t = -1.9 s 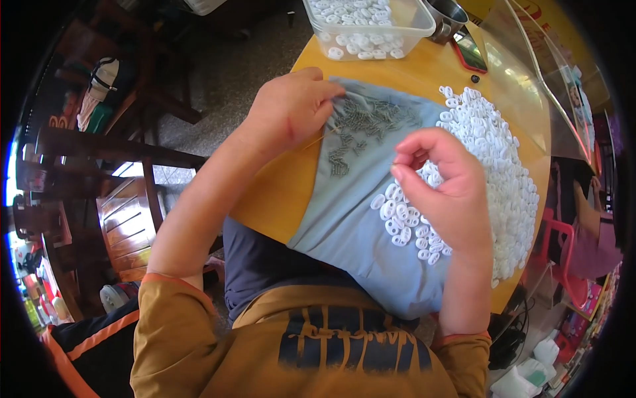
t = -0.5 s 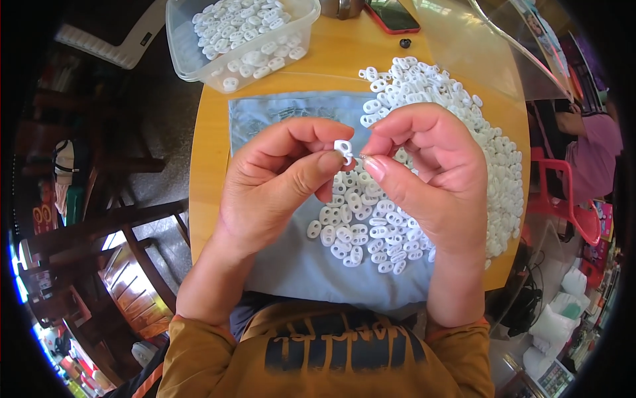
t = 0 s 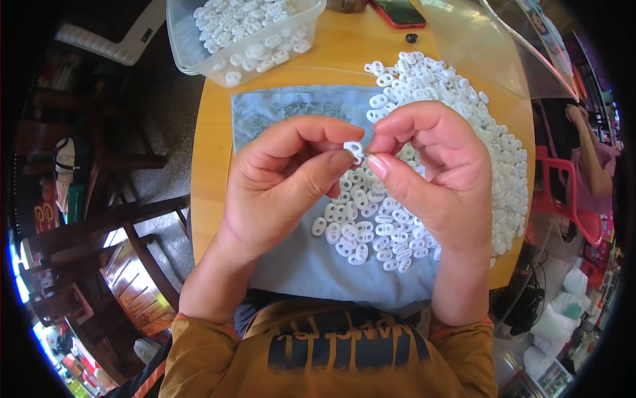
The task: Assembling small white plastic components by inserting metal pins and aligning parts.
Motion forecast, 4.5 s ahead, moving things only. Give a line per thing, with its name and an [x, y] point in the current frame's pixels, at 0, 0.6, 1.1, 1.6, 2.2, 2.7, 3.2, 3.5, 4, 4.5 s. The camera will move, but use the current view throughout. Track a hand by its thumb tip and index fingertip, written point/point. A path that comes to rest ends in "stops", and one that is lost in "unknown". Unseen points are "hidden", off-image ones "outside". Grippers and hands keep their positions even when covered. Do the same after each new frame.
small white plastic two-hole insert: [354, 151] [359, 153] [359, 151] [358, 151] [354, 143] [337, 125] [315, 109] [318, 113] [345, 138] [348, 143]
small metal spring: [366, 155] hidden hidden hidden [364, 148] [344, 126] [325, 107] [330, 112] [359, 136] [361, 139]
white oval plastic shell: hidden hidden hidden hidden hidden hidden hidden [370, 162] [373, 143] [370, 150]
left hand: [342, 163]/[353, 131] [347, 163]/[358, 139] [348, 162]/[358, 141] [347, 166]/[358, 144] [345, 155]/[352, 131] [333, 133]/[335, 108] [308, 117]/[312, 91] [309, 122]/[312, 98] [330, 143]/[341, 119] [336, 146]/[343, 130]
right hand: [381, 166]/[383, 129] [382, 159]/[386, 147] [377, 157]/[380, 142] [373, 162]/[376, 147] [374, 152]/[378, 133] [376, 148]/[384, 120] [373, 201]/[377, 193] [373, 173]/[376, 163] [380, 150]/[376, 138] [387, 142]/[376, 130]

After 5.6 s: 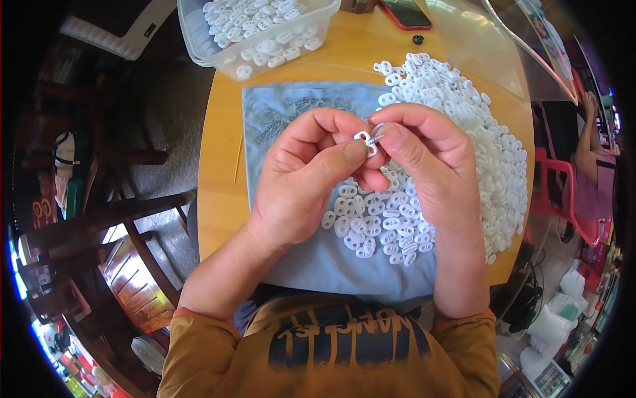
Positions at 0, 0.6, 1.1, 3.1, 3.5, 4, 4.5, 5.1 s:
small white plastic two-hole insert: [367, 143] [367, 148] [364, 145] [374, 146] [376, 148] [377, 154] [372, 158] [371, 160]
white oval plastic shell: [381, 132] [392, 132] [385, 135] [383, 133] [384, 134] [383, 138] [378, 143] [375, 146]
left hand: [350, 141]/[359, 129] [357, 150]/[359, 137] [356, 149]/[358, 136] [358, 154]/[366, 106] [361, 167]/[368, 111] [364, 171]/[365, 119] [360, 168]/[363, 122] [361, 168]/[361, 129]
right hand: [393, 132]/[374, 115] [409, 126]/[393, 110] [402, 134]/[389, 116] [386, 166]/[377, 114] [389, 167]/[380, 115] [388, 157]/[376, 114] [391, 153]/[376, 121] [392, 156]/[378, 129]

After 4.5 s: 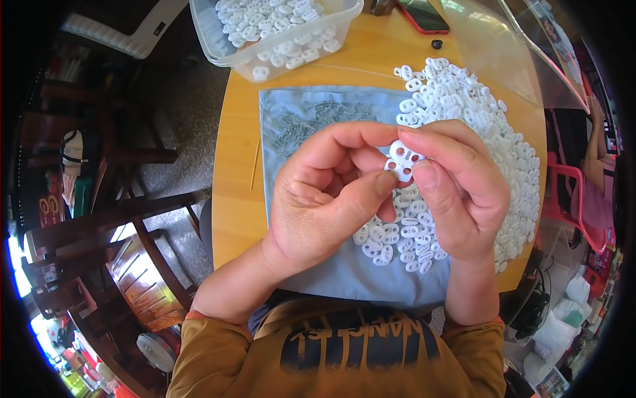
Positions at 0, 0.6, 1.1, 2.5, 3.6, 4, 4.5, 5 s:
white oval plastic shell: [406, 155] [402, 158] [411, 154] [409, 164] [416, 187] [420, 188] [417, 189] [393, 146]
left hand: [386, 179]/[389, 131] [386, 178]/[388, 139] [390, 183]/[397, 128] [389, 190]/[395, 144] [397, 211]/[404, 169] [398, 214]/[403, 168] [396, 216]/[400, 182] [375, 145]/[381, 134]
right hand: [417, 165]/[406, 133] [418, 168]/[406, 140] [409, 190]/[409, 139] [406, 189]/[408, 145] [414, 206]/[418, 171] [414, 211]/[424, 169] [413, 206]/[424, 179] [425, 160]/[424, 137]

